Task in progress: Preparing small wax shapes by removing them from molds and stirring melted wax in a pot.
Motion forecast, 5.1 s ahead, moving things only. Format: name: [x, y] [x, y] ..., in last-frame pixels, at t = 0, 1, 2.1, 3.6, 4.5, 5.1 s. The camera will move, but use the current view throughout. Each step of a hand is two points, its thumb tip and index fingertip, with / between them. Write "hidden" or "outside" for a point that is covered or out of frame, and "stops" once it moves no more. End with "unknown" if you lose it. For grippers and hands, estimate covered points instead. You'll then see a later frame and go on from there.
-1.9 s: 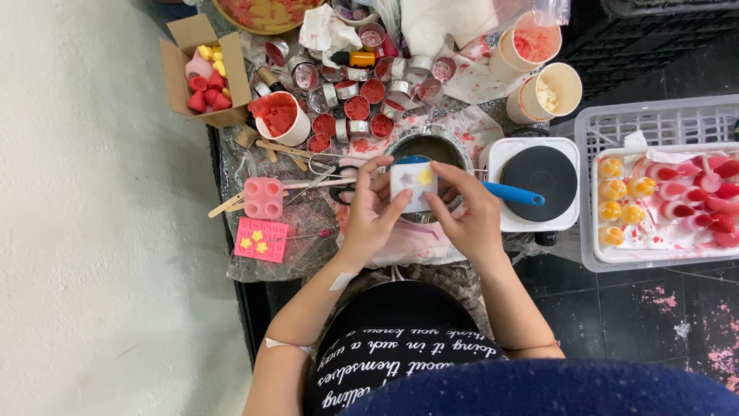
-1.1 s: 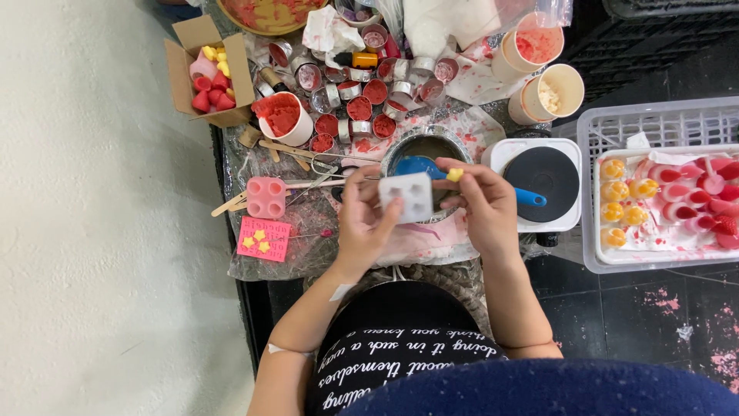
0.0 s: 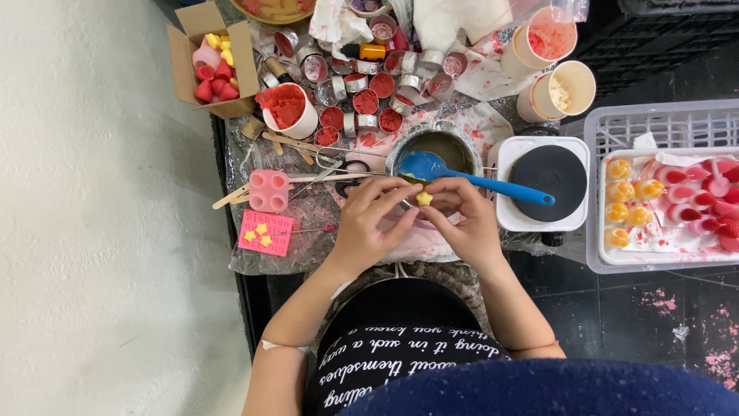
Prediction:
white silicone star mold: hidden hidden hidden [354, 238] [365, 253] [365, 253]
small yellow wax star: [424, 199] [420, 202] [413, 211] [253, 241] [252, 248] [252, 248]
left hand: [415, 211]/[416, 188] [416, 213]/[413, 192] [411, 224]/[406, 200] [262, 247]/[245, 239] [386, 204]/[383, 169] [385, 220]/[378, 195]
right hand: [423, 209]/[431, 187] [429, 208]/[429, 193] [432, 199]/[417, 186] [371, 254]/[362, 217] [495, 188]/[487, 178] [503, 179]/[491, 196]

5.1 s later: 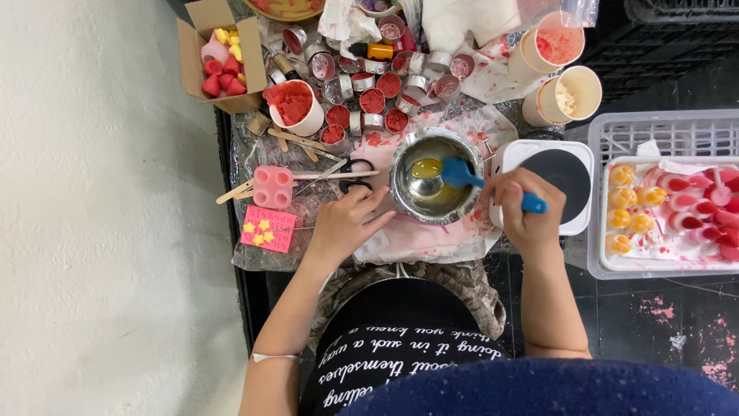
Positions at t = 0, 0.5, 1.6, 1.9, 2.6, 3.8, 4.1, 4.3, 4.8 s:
blue silicone spatula: [491, 187] [483, 183] [482, 209] [491, 198] [490, 195] [486, 212] [490, 207] [502, 199] [499, 193]
small steel melting pot: [436, 176] [433, 178] [445, 183] [441, 184] [438, 189] stops
right hand: [508, 176]/[495, 193] [495, 170]/[488, 183] [495, 195]/[483, 208] [500, 210]/[501, 204] [519, 177]/[504, 204] [494, 207]/[488, 215] [494, 206]/[490, 214] [501, 188]/[514, 186] [497, 184]/[531, 175]

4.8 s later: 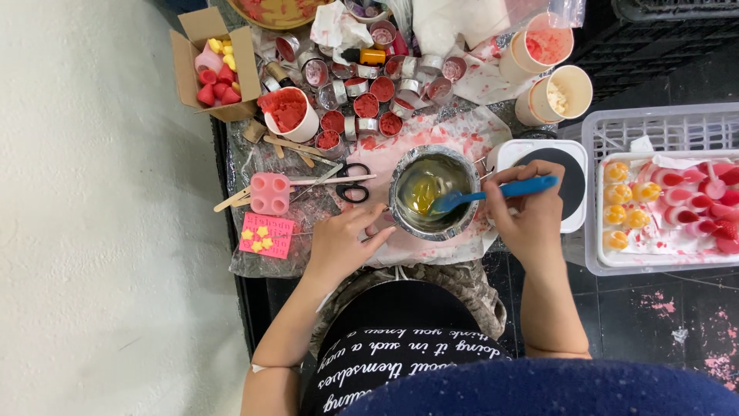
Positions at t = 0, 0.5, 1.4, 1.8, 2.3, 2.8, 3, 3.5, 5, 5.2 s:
blue silicone spatula: [493, 193] [463, 178] [475, 207] [492, 201] [474, 231] [494, 201] [483, 209] [475, 223] [519, 232] [530, 237]
right hand: [492, 184]/[525, 174] [462, 180]/[480, 172] [482, 203]/[478, 207] [494, 201]/[493, 203] [470, 236]/[472, 233] [491, 218]/[497, 205] [479, 225]/[480, 209] [481, 231]/[482, 225] [545, 241]/[539, 245] [555, 247]/[552, 248]

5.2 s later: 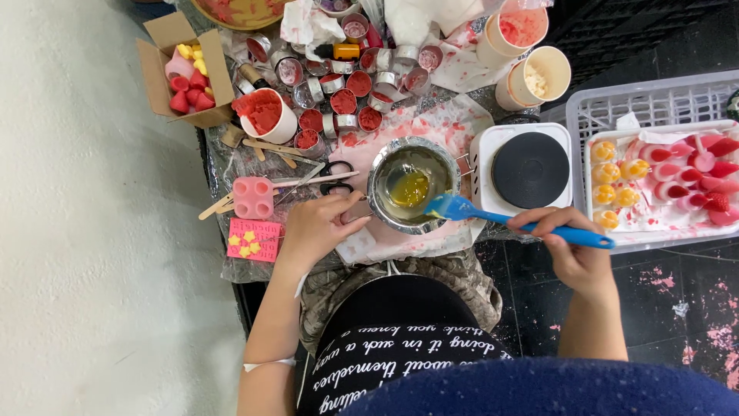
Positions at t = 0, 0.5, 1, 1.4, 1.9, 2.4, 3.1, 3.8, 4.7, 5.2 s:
blue silicone spatula: [517, 223] [514, 209] [497, 189] [482, 199] [476, 204] [456, 208] [455, 200] [431, 206] [408, 208] [406, 217]
small steel melting pot: [415, 185] [418, 187] [418, 186] [418, 186] [418, 188] [418, 186] [419, 187] [348, 210] [342, 221] [344, 221]
left hand: [366, 221]/[360, 196] [370, 224]/[364, 199] [371, 224]/[364, 200] [370, 226]/[364, 201] [371, 226]/[364, 202] [372, 227]/[364, 201] [371, 227]/[364, 203] [322, 262]/[301, 267] [317, 272]/[302, 281] [318, 271]/[302, 280]
right hand: [542, 231]/[540, 232] [530, 217]/[526, 210] [538, 190]/[519, 187] [511, 198]/[497, 196] [486, 205]/[481, 211] [462, 207]/[460, 213] [457, 198]/[459, 205] [469, 219]/[444, 202] [444, 197]/[426, 197] [448, 204]/[427, 206]

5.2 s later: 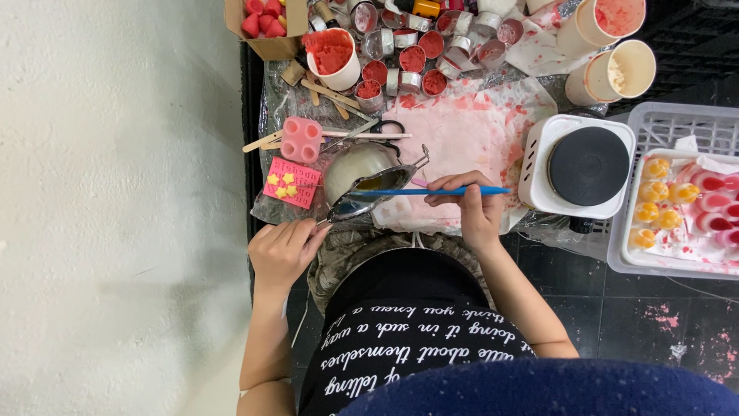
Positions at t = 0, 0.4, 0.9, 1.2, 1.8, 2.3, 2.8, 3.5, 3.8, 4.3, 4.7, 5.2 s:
blue silicone spatula: [427, 192] [438, 188] [441, 187] [443, 187] [445, 185] [452, 185] stops
right hand: [474, 186]/[450, 186] [487, 185]/[461, 184] [478, 182]/[456, 182] [480, 182]/[457, 182] [483, 180]/[459, 181] [486, 180]/[463, 181] stops

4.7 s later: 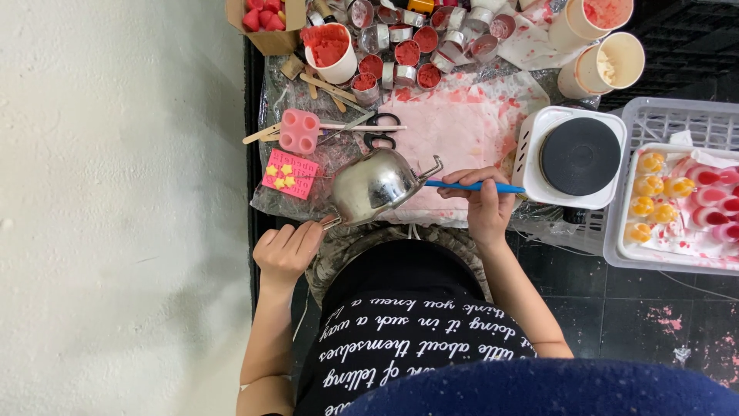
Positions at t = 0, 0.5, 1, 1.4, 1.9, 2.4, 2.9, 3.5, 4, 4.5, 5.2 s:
blue silicone spatula: [456, 186] [457, 186] [460, 186] [461, 186] [459, 185] [456, 182] [451, 179] [444, 173] [529, 140] [633, 151] [647, 156]
small steel melting pot: [374, 185] [375, 185] [377, 184] [378, 184] [375, 183] [372, 178] [364, 172] [358, 164] [424, 126] [575, 137] [587, 142]
left hand: [324, 215]/[312, 228] [323, 215]/[312, 227] [326, 214]/[314, 225] [323, 215]/[315, 224] [324, 215]/[314, 224] [323, 217]/[312, 221] [323, 214]/[310, 218] [323, 210]/[304, 217] [375, 174]/[355, 166] [506, 159]/[483, 147] [519, 164]/[496, 151]
right hand: [489, 179]/[467, 182] [490, 181]/[468, 183] [492, 181]/[470, 182] [493, 181]/[471, 183] [492, 180]/[469, 181] [492, 179]/[469, 179] [494, 178]/[470, 178] [495, 169]/[468, 168] [592, 141]/[554, 134] [685, 170]/[703, 141] [610, 220]/[619, 218]

